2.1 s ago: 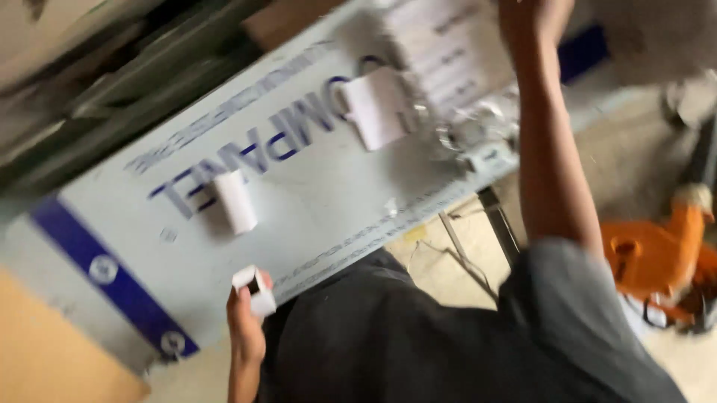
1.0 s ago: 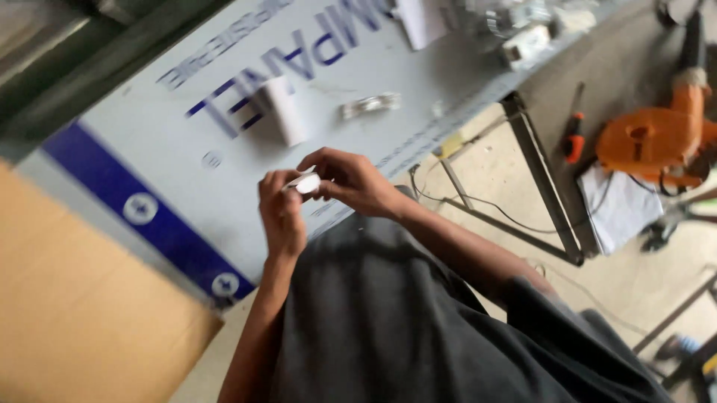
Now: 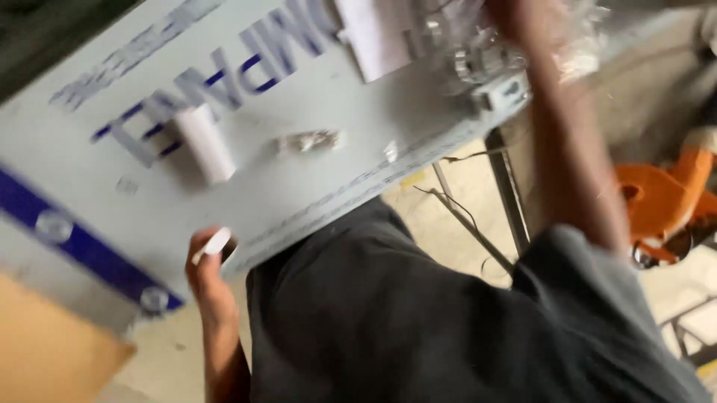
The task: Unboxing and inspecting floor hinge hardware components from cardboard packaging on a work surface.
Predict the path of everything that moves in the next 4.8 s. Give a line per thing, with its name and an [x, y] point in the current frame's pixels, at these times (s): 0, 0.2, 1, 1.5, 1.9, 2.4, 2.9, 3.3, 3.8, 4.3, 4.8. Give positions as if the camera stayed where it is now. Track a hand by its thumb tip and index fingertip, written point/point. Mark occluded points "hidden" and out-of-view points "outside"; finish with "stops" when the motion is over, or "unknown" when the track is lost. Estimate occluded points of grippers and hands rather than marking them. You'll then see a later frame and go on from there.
small white cardboard box: [216, 246] [192, 273] [55, 369] [123, 257] [146, 265] [152, 270] [153, 276] [149, 245] [129, 308] [119, 286] [111, 327]
long metal plate in plastic wrap: [310, 142] [310, 142] [254, 276] [166, 308] [135, 285] [139, 290] hidden hidden hidden hidden hidden
tiny clear packet of screws: [390, 151] [390, 151] [390, 151] [390, 151] [390, 151] [390, 151] [390, 151] [355, 112] [189, 311] hidden hidden
left hand: [213, 248]/[225, 234] [198, 275]/[211, 240] [40, 398]/[85, 340] [87, 263]/[146, 236] [105, 263]/[175, 263] [102, 255]/[183, 246] [95, 295]/[183, 215] [102, 247]/[180, 222] [60, 334]/[159, 273] [67, 304]/[141, 261] [65, 388]/[143, 260]

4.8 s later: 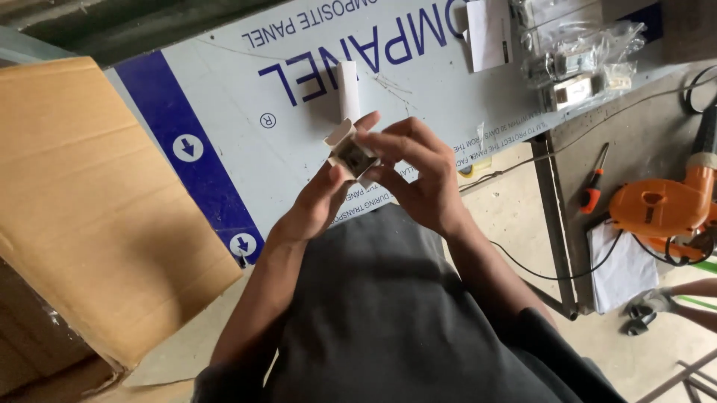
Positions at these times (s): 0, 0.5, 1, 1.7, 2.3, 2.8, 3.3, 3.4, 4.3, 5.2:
small white cardboard box: [353, 154] [372, 181] [362, 201] [375, 188] [371, 190] [351, 205] [342, 198] [333, 200] [266, 179] [126, 375]
small white cardboard box: [348, 90] [348, 90] [348, 90] [348, 90] [348, 90] [348, 90] [348, 90] [348, 90] [333, 147] [137, 327]
left hand: [337, 177]/[374, 116] [360, 155]/[402, 158] [353, 166]/[390, 174] [373, 173]/[390, 182] [371, 180]/[391, 170] [349, 183]/[381, 174] [339, 200]/[367, 176] [342, 199]/[367, 185] [280, 178]/[258, 133] outside
right hand: [365, 165]/[368, 133] [368, 194]/[381, 123] [382, 189]/[374, 158] [383, 172]/[381, 160] [382, 185]/[380, 173] [364, 201]/[360, 187] [352, 221]/[354, 196] [346, 220]/[347, 198] [336, 174]/[329, 131] [202, 352]/[173, 315]

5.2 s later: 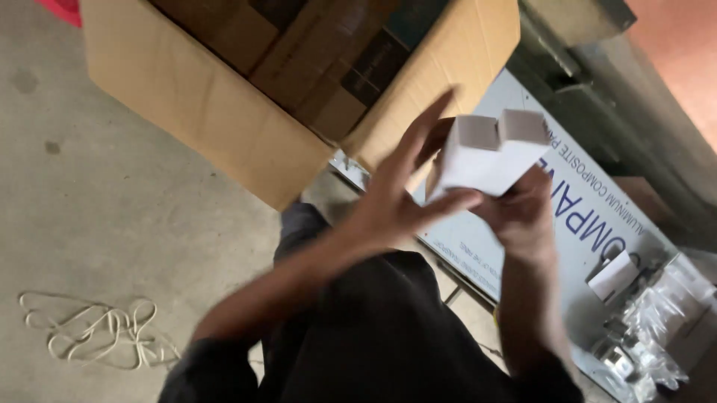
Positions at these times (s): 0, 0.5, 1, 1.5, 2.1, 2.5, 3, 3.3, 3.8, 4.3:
small white cardboard box: [470, 154] outside outside outside outside hidden hidden hidden outside hidden
small white cardboard box: [518, 148] outside outside outside outside hidden hidden hidden outside hidden
slim brown patch fitting box: hidden hidden outside outside outside outside outside outside [301, 209] [384, 334]
left hand: [478, 203]/[438, 88] outside outside outside outside outside outside outside outside [386, 348]/[417, 324]
right hand: [458, 197]/[470, 162] outside outside outside outside outside outside outside [238, 195]/[267, 203] [328, 396]/[402, 399]

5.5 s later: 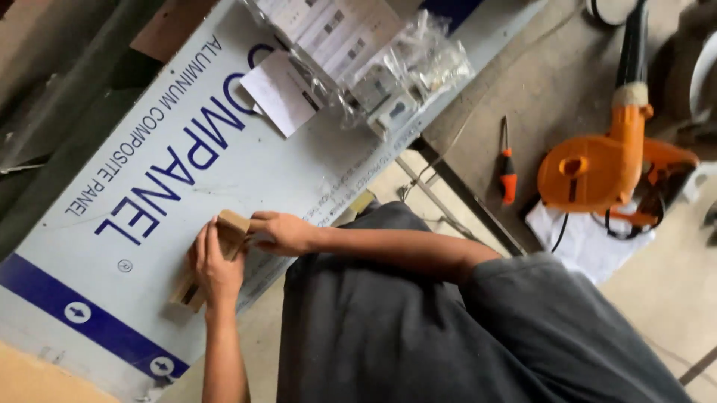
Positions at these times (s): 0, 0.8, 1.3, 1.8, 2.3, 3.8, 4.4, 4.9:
slim brown patch fitting box: [211, 260] [134, 226] [131, 228] [123, 232] [116, 227] hidden hidden hidden
metal lock cylinder in clear bag: [373, 87] [373, 87] [406, 54] [413, 38] [335, 111] stops
left hand: [244, 237]/[213, 214] [180, 204]/[142, 192] [163, 195]/[140, 194] [157, 195]/[139, 195] [119, 226]/[107, 203] unknown
right hand: [257, 242]/[251, 232] [372, 108]/[368, 59] [422, 38]/[413, 39] [423, 18]/[421, 22] [368, 66]/[361, 44] outside outside outside

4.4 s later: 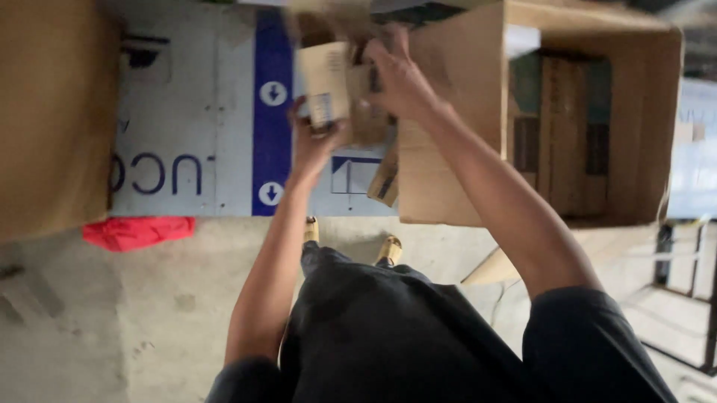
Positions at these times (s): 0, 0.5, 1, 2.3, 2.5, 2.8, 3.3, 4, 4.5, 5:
brown patch lock box: [325, 81] [523, 235] [606, 144] outside stops
brown patch lock box: [367, 101] [679, 331] outside outside outside outside outside outside stops
left hand: [343, 128]/[308, 100] [542, 198]/[555, 181] [611, 179]/[601, 165] outside outside outside outside outside outside outside
right hand: [367, 113]/[374, 62] [703, 366]/outside outside outside outside outside outside outside outside outside

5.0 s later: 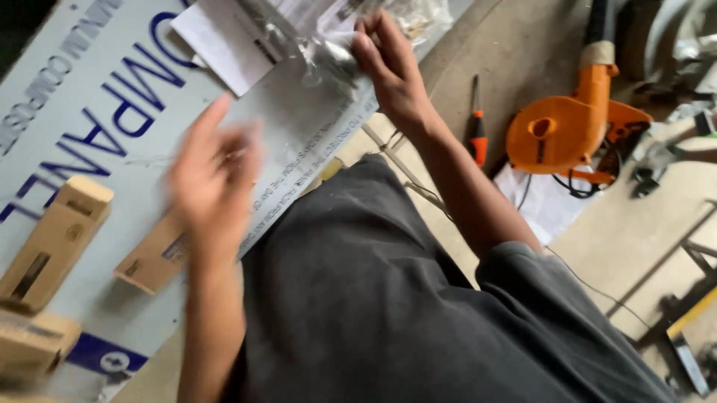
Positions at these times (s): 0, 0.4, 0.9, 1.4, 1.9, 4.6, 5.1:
metal lock cylinder in clear bag: [334, 58] [304, 117] [279, 145] [276, 160] [203, 115] [176, 104] [183, 110]
clear bag of small metal fittings: [423, 16] [423, 16] [423, 16] [423, 16] outside hidden [420, 67]
left hand: [252, 155]/[226, 114] [292, 127]/[272, 100] [260, 158]/[231, 107] [251, 177]/[230, 131] [188, 117]/[182, 86] [214, 138]/[145, 87] [314, 43]/outside
right hand: [357, 42]/[357, 51] [318, 122]/[293, 97] [297, 153]/[294, 120] [283, 165]/[278, 180] outside unknown

